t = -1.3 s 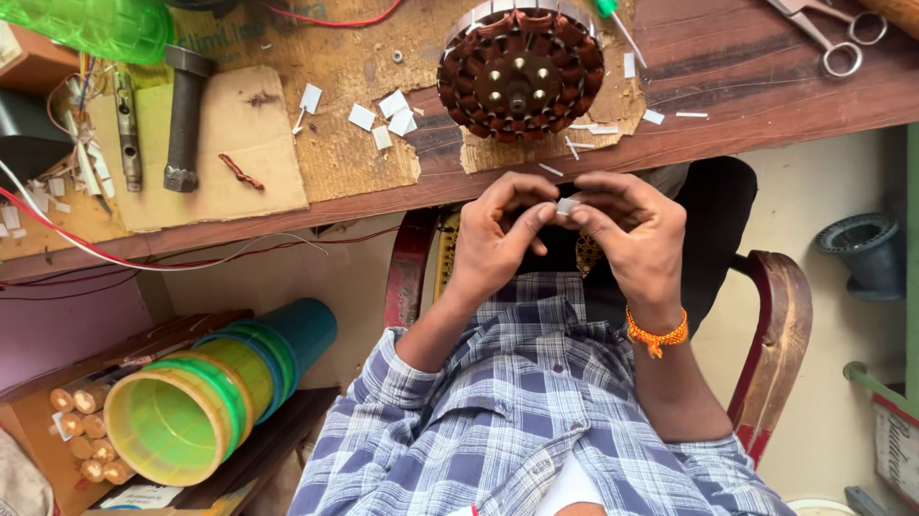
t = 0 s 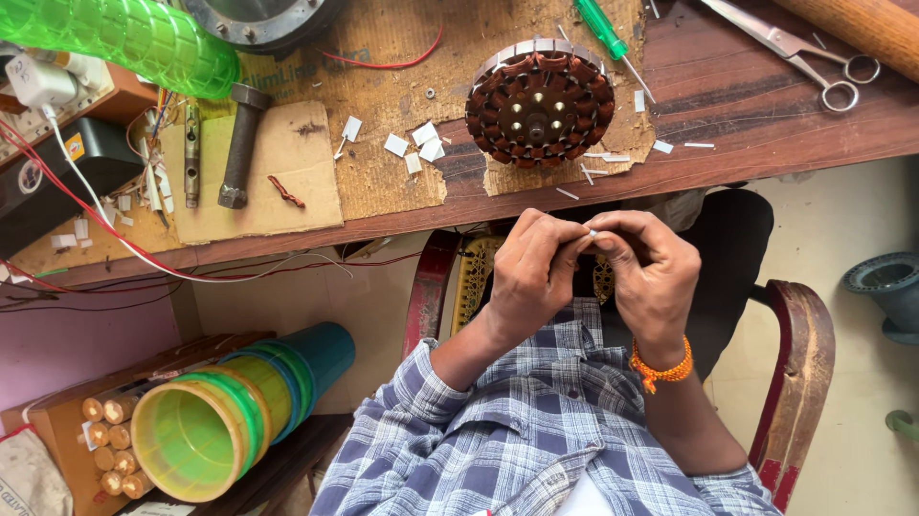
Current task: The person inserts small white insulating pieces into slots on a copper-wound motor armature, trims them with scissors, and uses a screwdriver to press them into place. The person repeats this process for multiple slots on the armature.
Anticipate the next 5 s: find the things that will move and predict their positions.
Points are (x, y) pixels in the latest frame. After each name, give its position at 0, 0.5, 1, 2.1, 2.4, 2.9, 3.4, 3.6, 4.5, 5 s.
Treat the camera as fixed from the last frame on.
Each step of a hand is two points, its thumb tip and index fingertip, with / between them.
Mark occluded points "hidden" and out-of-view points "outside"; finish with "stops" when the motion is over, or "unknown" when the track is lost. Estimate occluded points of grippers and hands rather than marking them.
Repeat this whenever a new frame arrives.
small white insulating piece: (592, 234) (567, 229) (555, 213) (635, 227) (631, 228) (600, 230) (596, 264) (605, 261) (591, 295) (667, 250)
steel scissors: (787, 46) (787, 46) (796, 60) (638, 278) (644, 278) (873, 147) (821, 80) stops
left hand: (587, 234)/(581, 230) (570, 231)/(566, 223) (556, 216)/(563, 184) (625, 225)/(628, 219) (620, 224)/(625, 223) (585, 230)/(593, 210) (587, 262)/(589, 254) (596, 265)/(592, 257) (590, 295)/(580, 286) (554, 101)/(530, 28)
right hand: (596, 231)/(598, 223) (654, 210)/(645, 205) (852, 124)/(864, 109) (620, 353)/(607, 300) (638, 348)/(626, 313) (816, 239)/(861, 190) (703, 228)/(700, 199) (612, 263)/(610, 247) (602, 287)/(601, 288) (674, 253)/(676, 248)

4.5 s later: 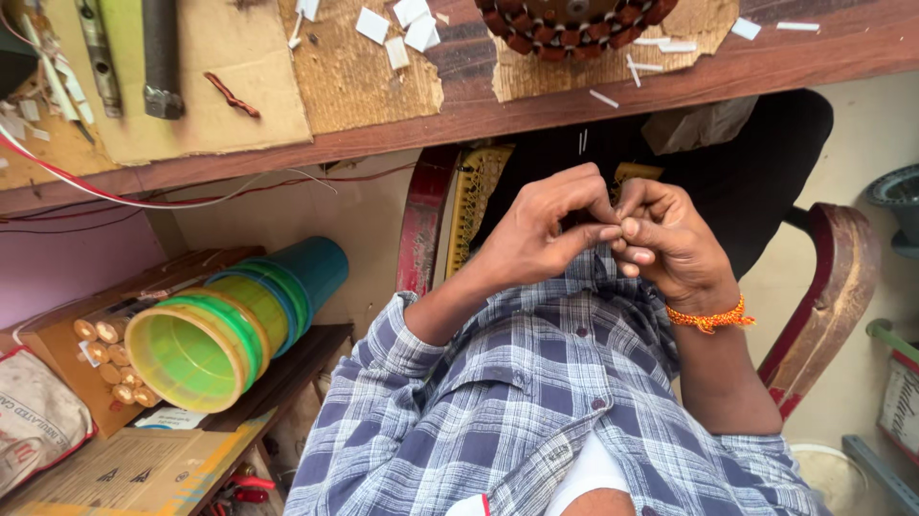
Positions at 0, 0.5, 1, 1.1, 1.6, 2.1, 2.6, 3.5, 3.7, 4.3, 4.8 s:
small white insulating piece: (619, 229) (721, 175) (727, 118) (702, 83) (627, 63) (582, 52) (642, 65) (601, 51) (602, 54) (629, 99) (599, 82)
copper-wound motor armature: (572, 20) (572, 20) (611, 58) (613, 56) (586, 32) (553, 34) (600, 39) (576, 30) (572, 36) (594, 83) (578, 54)
left hand: (621, 233)/(610, 221) outside (623, 94)/outside (625, 88)/outside (598, 70)/outside (576, 68)/outside (615, 81)/outside (585, 80)/outside (580, 92)/outside (619, 124)/(633, 23) (582, 89)/(581, 24)
right hand: (631, 218)/(629, 218) (730, 179)/(733, 171) (739, 94)/(762, 99) (715, 69)/(740, 68) (654, 36)/(651, 39) (609, 42)/(618, 25) (672, 65)/(673, 45) (633, 78)/(603, 40) (622, 87)/(606, 50) (632, 106)/(655, 8) (628, 92)/(607, 1)

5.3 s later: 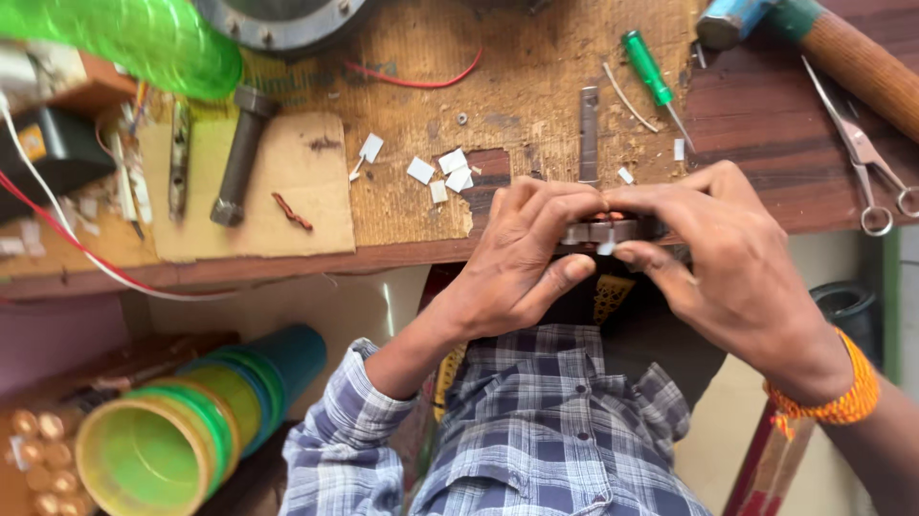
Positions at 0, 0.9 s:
left hand: (594, 269)/(598, 203) (613, 255)/(590, 199)
right hand: (625, 256)/(613, 196) (604, 251)/(627, 200)

